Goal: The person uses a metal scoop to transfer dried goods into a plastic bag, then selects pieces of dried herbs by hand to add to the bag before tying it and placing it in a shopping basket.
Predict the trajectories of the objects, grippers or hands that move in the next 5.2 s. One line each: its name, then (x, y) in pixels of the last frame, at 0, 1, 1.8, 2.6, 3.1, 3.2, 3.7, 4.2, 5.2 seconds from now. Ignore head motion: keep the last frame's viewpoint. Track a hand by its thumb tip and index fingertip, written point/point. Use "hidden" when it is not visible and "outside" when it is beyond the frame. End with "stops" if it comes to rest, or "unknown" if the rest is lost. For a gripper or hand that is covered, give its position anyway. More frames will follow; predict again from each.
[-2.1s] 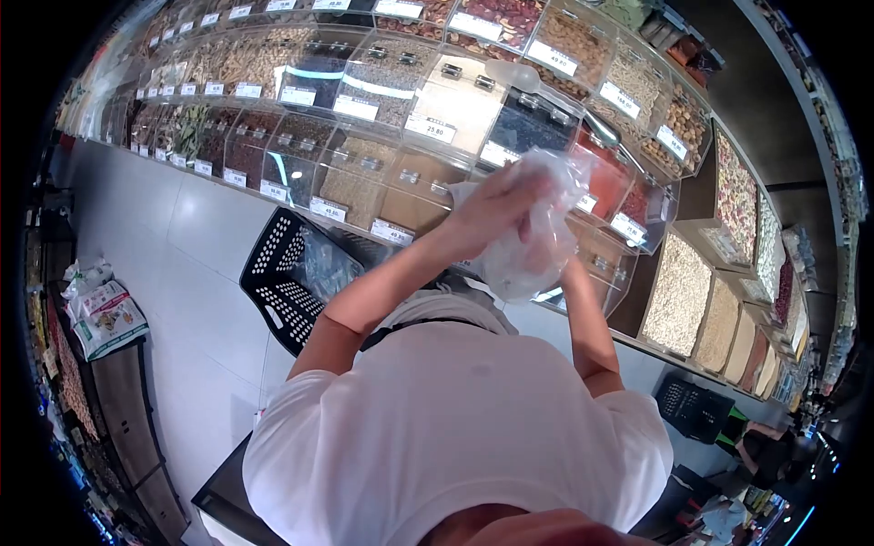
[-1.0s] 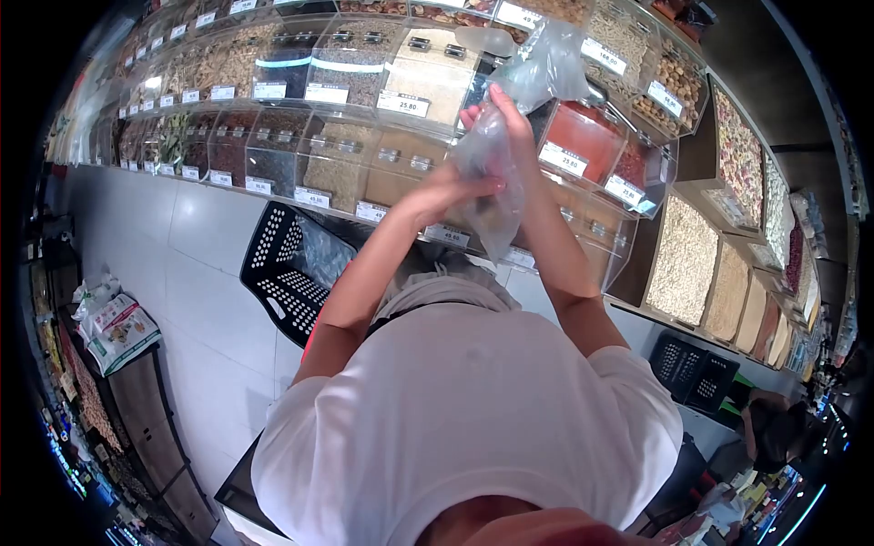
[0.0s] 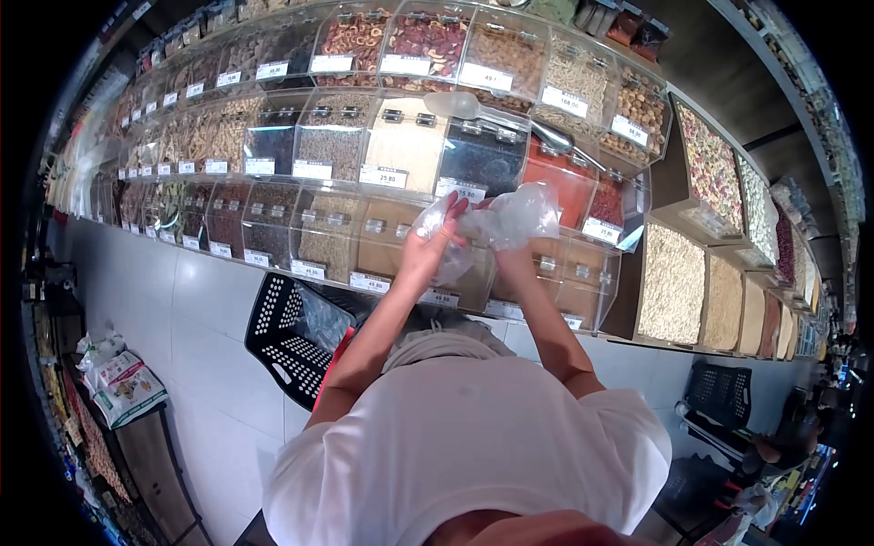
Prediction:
small-knotted clear plastic bag of dried goods: (489, 227) (493, 228) (427, 282) (298, 382) (252, 394) (251, 388) (288, 352) (302, 343) (298, 338)
black shopping basket with red handle: (303, 334) (303, 334) (303, 334) (303, 334) (303, 334) (303, 334) (291, 339) (283, 334) (267, 326)
left hand: (456, 221)/(454, 196) (450, 241)/(433, 214) (421, 251)/(421, 250) (314, 381)/(302, 363) (270, 384)/(258, 373) (268, 380)/(256, 367) (302, 353)/(294, 347) (322, 348)/(314, 343) (335, 328)/(333, 327)
right hand: (478, 220)/(482, 214) (478, 236)/(482, 219) (457, 282)/(433, 265) (320, 349)/(317, 342) (281, 379)/(267, 369) (278, 373)/(265, 363) (311, 364)/(306, 360) (323, 363)/(316, 362) (320, 357)/(311, 357)

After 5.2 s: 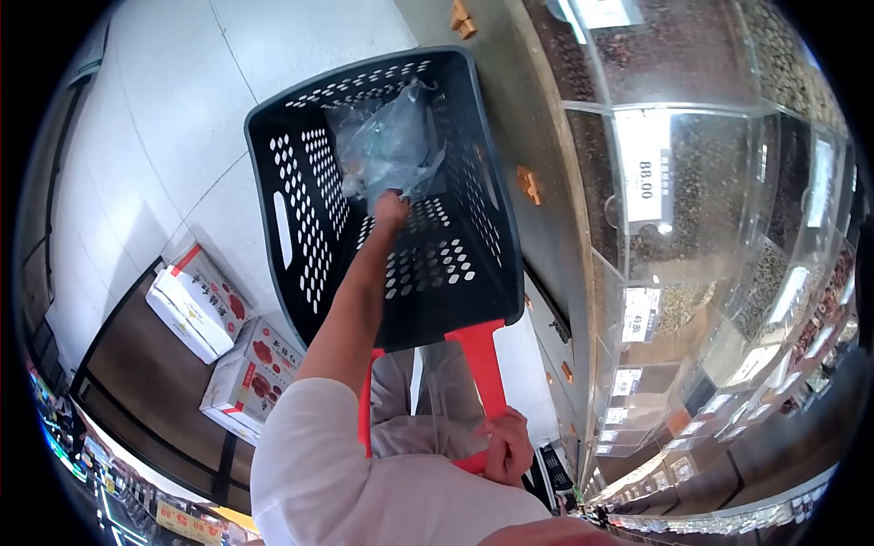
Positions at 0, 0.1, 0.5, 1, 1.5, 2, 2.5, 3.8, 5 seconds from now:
black shopping basket with red handle: (386, 202) (387, 200) (336, 210) (248, 156) hidden hidden hidden hidden hidden
clear plastic bag with green print: (396, 147) (395, 141) (370, 129) (99, 185) hidden (741, 499) (807, 441) hidden hidden
left hand: (407, 201)/(400, 190) (390, 195)/(388, 184) (312, 168)/(298, 148) (89, 237)/(101, 236) unknown
right hand: (499, 431)/(489, 428) (499, 428)/(492, 422) (495, 395)/(487, 382) (440, 257)/(436, 243) (484, 57)/(502, 10) (750, 304)/(750, 271) (719, 409)/(721, 395) (778, 508)/(774, 495) (781, 524)/(765, 512)

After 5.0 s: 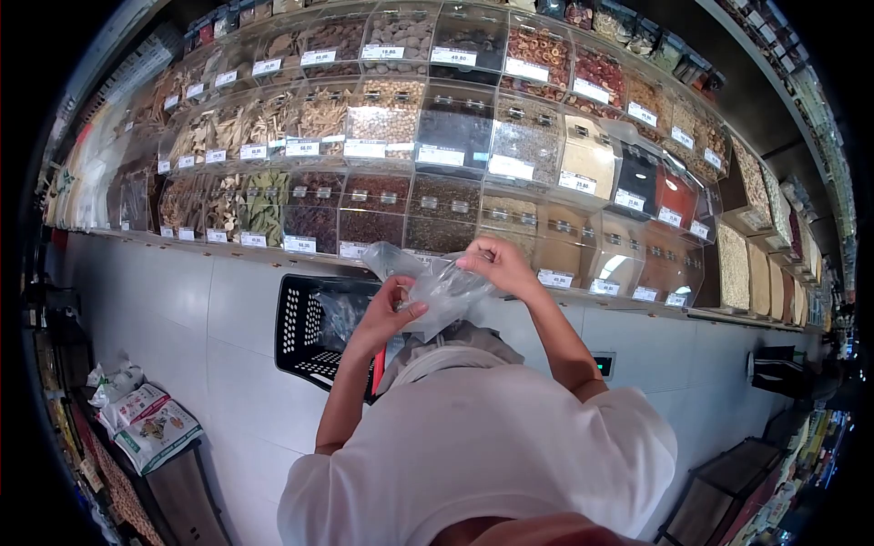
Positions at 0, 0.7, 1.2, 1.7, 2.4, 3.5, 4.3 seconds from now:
black shopping basket with red handle: (328, 328) (328, 328) (328, 328) (328, 328) (328, 328) (298, 327) (226, 320)
clear plastic bag with green print: (430, 287) (407, 289) (378, 293) (358, 294) (397, 283) (319, 335) (217, 312)
left hand: (418, 299)/(414, 285) (393, 291)/(396, 276) (349, 294)/(348, 275) (335, 310)/(340, 294) (379, 298)/(378, 288) (323, 367)/(334, 380) (224, 346)/(230, 350)
right hand: (461, 263)/(471, 266) (445, 269)/(446, 264) (405, 294)/(409, 280) (385, 267)/(379, 262) (428, 250)/(424, 241) (336, 343)/(332, 326) (243, 284)/(243, 277)

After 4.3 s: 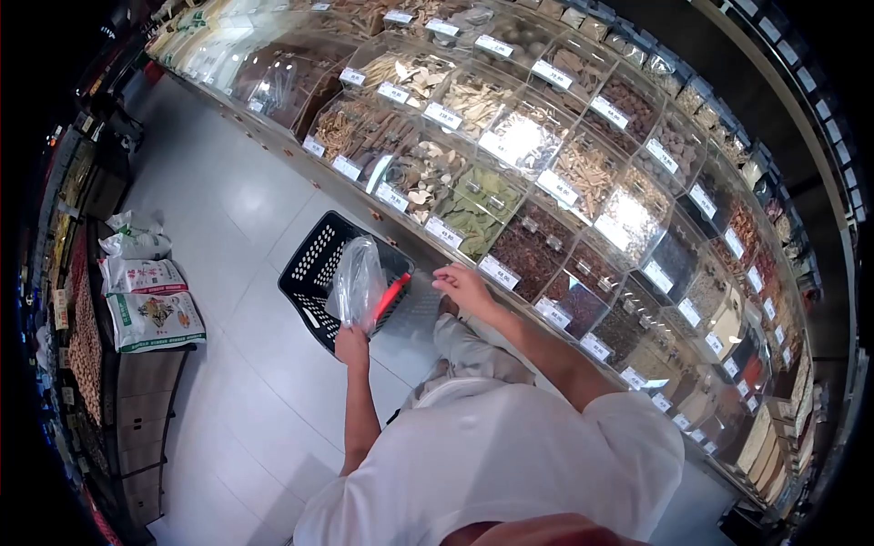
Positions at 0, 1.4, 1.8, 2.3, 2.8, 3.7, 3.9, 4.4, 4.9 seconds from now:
clear plastic bag with green print: (358, 283) (378, 189) (407, 176) (411, 164) (419, 160) (434, 151) (440, 143) (448, 112) (454, 91)
clear hinged bin lid with price label: (511, 38) (506, 13) outside outside (542, 3) (535, 1) stops
round brown monk fruit: hidden hidden hidden hidden hidden hidden hidden (522, 46) (479, 50)
left hand: (352, 325)/(352, 330) (355, 191)/(352, 170) (378, 168)/(380, 159) (382, 156)/(384, 148) (389, 152)/(390, 148) (398, 138)/(399, 140) (405, 129)/(406, 131) (411, 101)/(415, 106) (422, 77)/(427, 84)
right hand: (436, 285)/(436, 276) (506, 26)/(507, 22) outside outside outside (513, 34)/(527, 31) (508, 49)/(525, 41) (506, 51)/(524, 40) (487, 48)/(486, 44)

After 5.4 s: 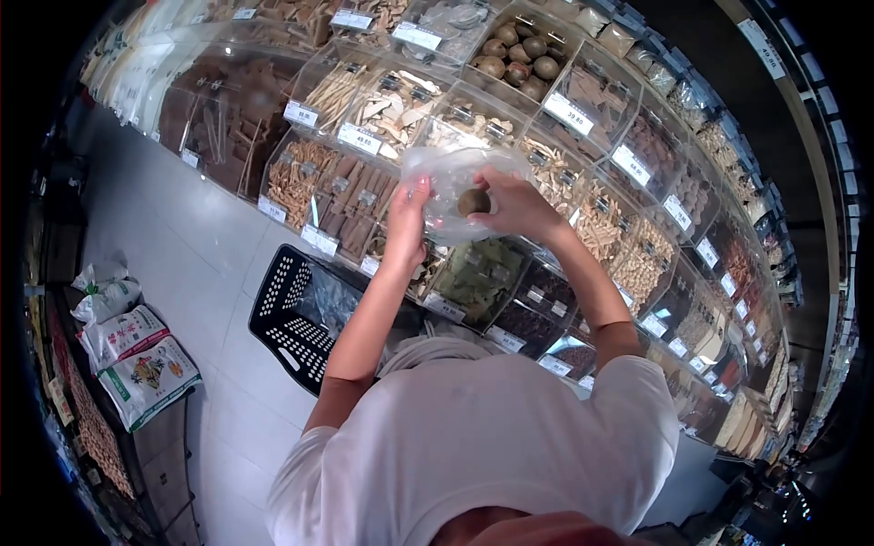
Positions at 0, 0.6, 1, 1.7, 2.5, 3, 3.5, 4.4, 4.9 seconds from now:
clear plastic bag with green print: (457, 195) (465, 197) (460, 192) (455, 189) (427, 191) (435, 202) (442, 205) (440, 231) (434, 258)
clear hinged bin lid with price label: (550, 5) (550, 5) (550, 5) (550, 5) (550, 5) (550, 5) outside (519, 48) (515, 57)
round brown monk fruit: (474, 203) (463, 215) (460, 211) (457, 207) (444, 215) (436, 219) (435, 217) (440, 243) (434, 274)
round brown monk fruit: hidden (544, 67) (543, 66) (521, 78) (430, 200) (422, 197) (426, 198) (426, 221) (420, 251)
left hand: (422, 177)/(432, 177) (423, 174)/(436, 178) (422, 173)/(434, 178) (415, 168)/(427, 173) (405, 181)/(405, 176) (397, 182)/(403, 177) (402, 184)/(403, 180) (397, 208)/(404, 199) (386, 241)/(393, 226)
right hand: (477, 216)/(481, 184) (539, 75)/(549, 61) (539, 72)/(555, 55) (528, 82)/(533, 68) (420, 221)/(425, 183) (560, 30)/(568, 21) (583, 12)/(607, 16) (555, 79)/(557, 69) (546, 100)/(546, 87)

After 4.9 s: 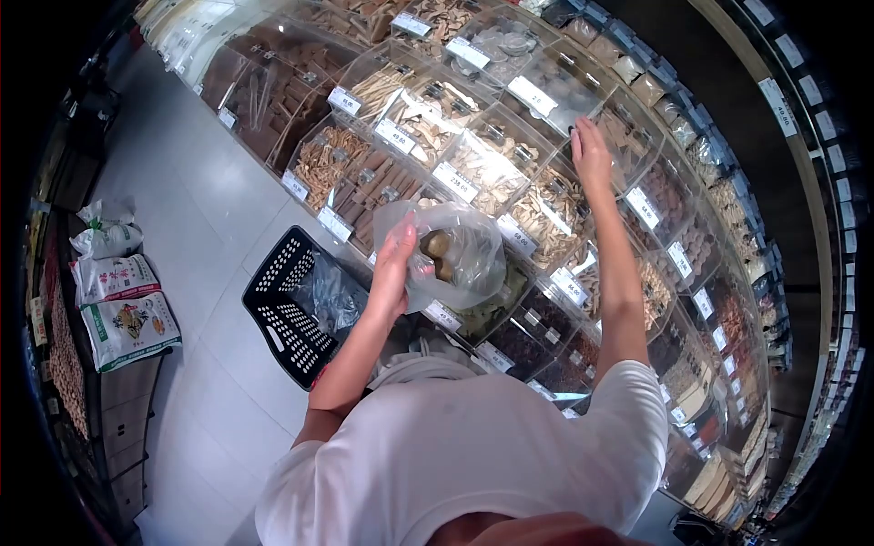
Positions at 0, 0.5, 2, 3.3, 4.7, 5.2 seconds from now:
clear plastic bag with green print: (448, 254) (412, 285) (384, 434) (415, 412) (362, 399) (386, 400)
round brown monk fruit: (445, 269) (413, 302) hidden hidden hidden hidden
round brown monk fruit: (436, 244) (402, 275) hidden hidden hidden hidden
left hand: (407, 227)/(415, 218) (361, 265)/(375, 253) (412, 483)/(424, 473) (403, 429)/(414, 415) (380, 410)/(381, 370) (382, 411)/(381, 378)
right hand: (575, 132)/(577, 120) (470, 287)/(469, 264) (384, 428)/(390, 398) (431, 418)/(415, 386) (369, 406)/(379, 386) (397, 392)/(407, 386)

